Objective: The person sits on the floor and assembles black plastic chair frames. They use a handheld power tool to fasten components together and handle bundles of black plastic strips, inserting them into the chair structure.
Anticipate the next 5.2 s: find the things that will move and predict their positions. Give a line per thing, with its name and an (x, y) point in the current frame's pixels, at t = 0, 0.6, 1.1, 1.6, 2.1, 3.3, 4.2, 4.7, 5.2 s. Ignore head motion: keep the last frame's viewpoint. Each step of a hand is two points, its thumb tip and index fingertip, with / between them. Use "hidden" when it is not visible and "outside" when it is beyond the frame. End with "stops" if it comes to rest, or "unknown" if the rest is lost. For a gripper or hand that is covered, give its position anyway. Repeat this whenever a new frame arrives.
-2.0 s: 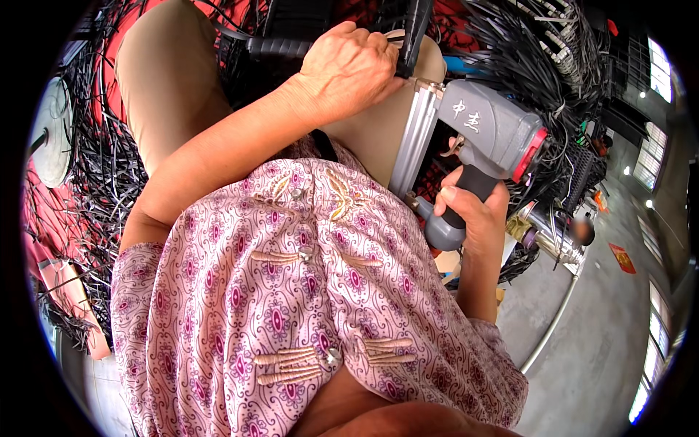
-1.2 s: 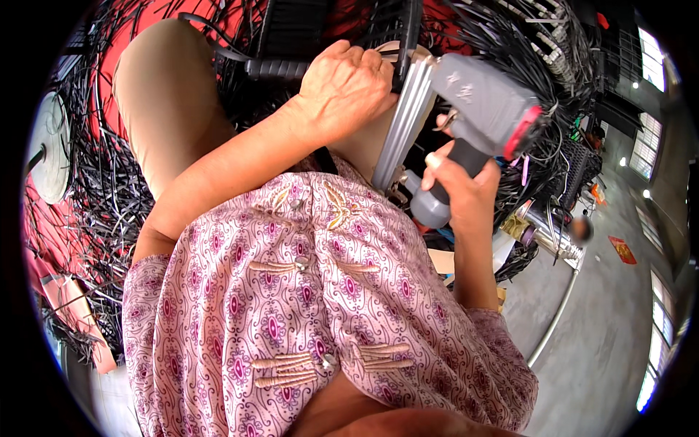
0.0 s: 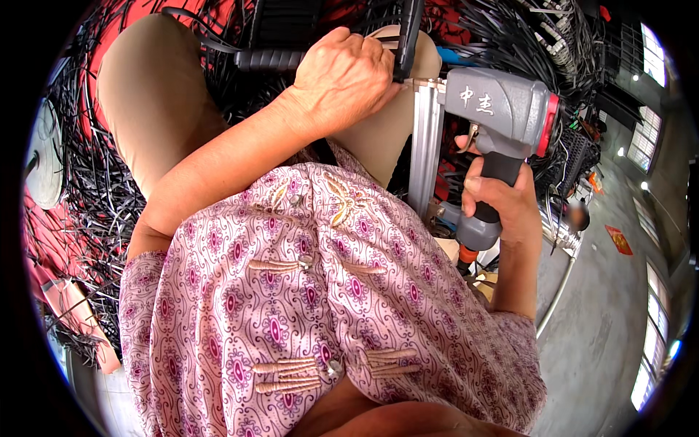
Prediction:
gray pneumatic staple gun: (489, 140) (474, 146) (462, 148) (490, 145) (528, 115) (530, 108) stops
pink-handled scissors: (528, 163) (528, 163) (528, 163) (528, 163) (528, 163) (528, 163) (585, 190) (479, 90) (480, 101)
black slatted chair frame: (319, 15) (326, 17) (328, 13) (318, 0) outside outside outside stops
left hand: (386, 84)/(372, 64) (387, 84)/(377, 59) (380, 84)/(397, 43) (384, 71)/(371, 26) (376, 53)/(371, 44) (383, 20)/(367, 24) (400, 17)/(388, 18) (440, 79)/(438, 48) outside
right hand: (471, 182)/(463, 147) (444, 185)/(446, 159) (434, 180)/(438, 149) (495, 170)/(492, 146) (532, 98)/(542, 100) (516, 138)/(518, 143) (562, 176)/(561, 176) (465, 155)/(438, 72) (435, 116)/(442, 70)

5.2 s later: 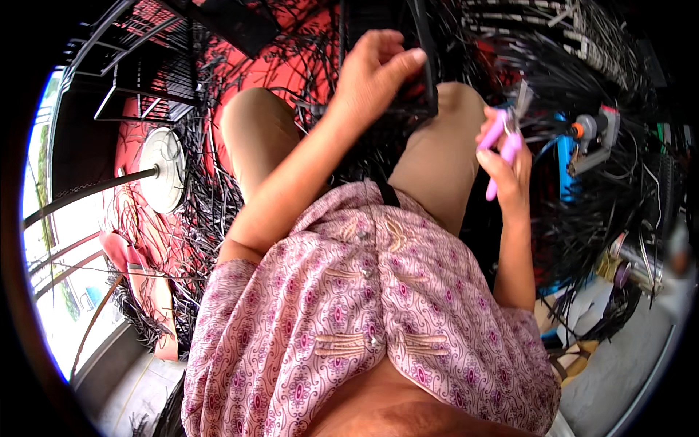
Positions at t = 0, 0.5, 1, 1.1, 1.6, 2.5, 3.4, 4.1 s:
pink-handled scissors: (509, 126) (467, 118) (467, 114) (466, 113) (614, 155) (608, 186) stops
black slatted chair frame: (382, 27) (392, 42) (388, 46) (385, 48) (377, 55) (364, 2) (265, 24) outside
left hand: (420, 53)/(400, 37) (452, 75)/(441, 82) (452, 81)/(441, 87) (451, 73)/(443, 80) (190, 6)/outside (370, 139)/(356, 117) (211, 95)/(213, 89) outside
right hand: (483, 153)/(488, 114) (475, 143)/(478, 111) (481, 127)/(478, 102) (480, 126)/(478, 102) (609, 137)/(614, 138) outside outside (559, 39)/(548, 28)

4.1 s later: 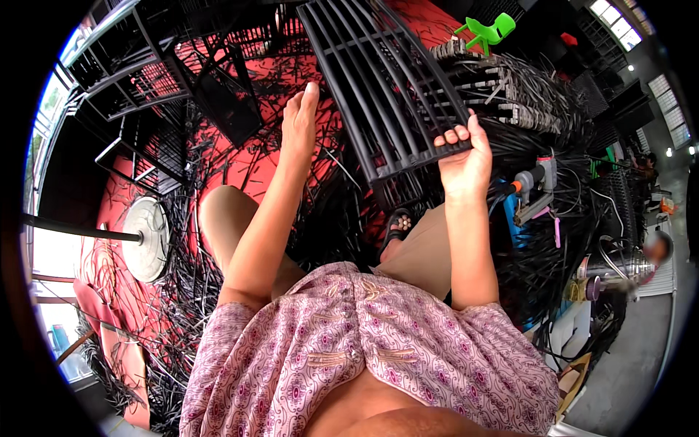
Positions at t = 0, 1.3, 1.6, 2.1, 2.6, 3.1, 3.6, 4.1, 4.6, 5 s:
gray pneumatic staple gun: (536, 186) (536, 186) (536, 186) (536, 186) (536, 186) (536, 186) (536, 186) (536, 186) (538, 183) (579, 204)
black slatted chair frame: (382, 85) (333, 118) (316, 109) (297, 156) (302, 159) (320, 152) (291, 154) (294, 147) (299, 143) (290, 140)
left hand: (308, 90)/(309, 100) outside outside unknown
right hand: (476, 118)/(468, 112) (484, 219)/(462, 250) (429, 195)/(415, 208) (373, 223)/(352, 231) (366, 230)/(355, 235) (367, 262)/(376, 267) (344, 167)/(353, 149) (521, 149)/(544, 155) (525, 169)/(528, 178) (575, 192)/(575, 193)

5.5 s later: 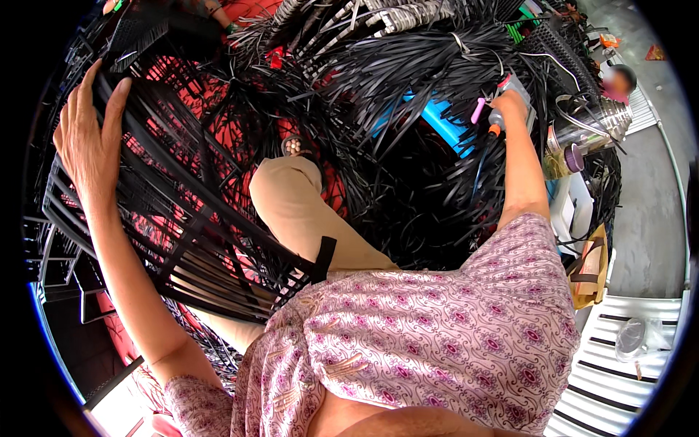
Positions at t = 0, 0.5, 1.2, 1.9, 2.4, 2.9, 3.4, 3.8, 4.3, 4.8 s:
bunch of black plastic strips: hidden hidden (485, 46) (368, 47) (304, 112) (350, 13) (402, 1) (431, 9) (456, 2) outside
left hand: (123, 84)/(97, 62) (125, 85)/(100, 63) (128, 81)/(99, 61) (307, 179)/(298, 168) (289, 80)/(307, 76) outside outside outside unknown
right hand: (496, 101)/(503, 100) (429, 49)/(413, 35) (504, 31)/(501, 37) (368, 42)/(373, 38) (310, 114)/(313, 106) (447, 96)/(448, 89) (450, 52)/(433, 54) (463, 46)/(450, 52) (468, 45)/(448, 56) (467, 38)/(441, 50)

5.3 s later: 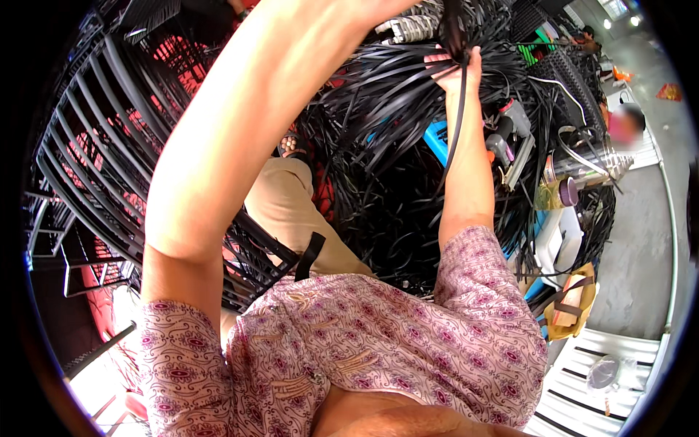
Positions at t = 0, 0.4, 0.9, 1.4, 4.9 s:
bunch of black plastic strips: (454, 27) (360, 54) (368, 95) (348, 100) hidden
left hand: outside (258, 15)/(277, 33) (422, 150)/(417, 157) (391, 76)/(383, 65) unknown
right hand: (479, 48)/(447, 42) (458, 54)/(442, 49) (393, 67)/(385, 70) (325, 148)/(332, 104) outside

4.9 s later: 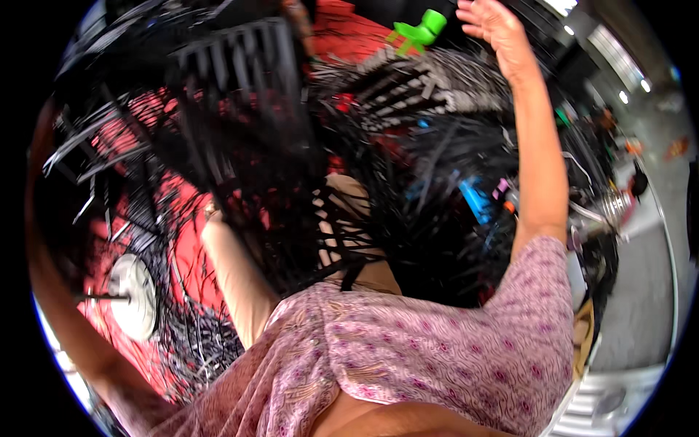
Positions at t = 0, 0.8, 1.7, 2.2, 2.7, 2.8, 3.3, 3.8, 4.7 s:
bunch of black plastic strips: hidden (329, 128) (187, 278) (258, 124) (295, 206) (296, 216) (286, 209) (284, 245) (270, 255)
left hand: (61, 121)/(65, 95) (313, 137)/(346, 46) (112, 241)/(104, 218) (119, 299)/(118, 293) (183, 346)/(185, 348) (194, 354)/(189, 348) (284, 248)/(261, 214) (270, 215)/(273, 203) (276, 211)/(275, 193)
right hand: (475, 6)/outside (307, 176)/(285, 193) unknown

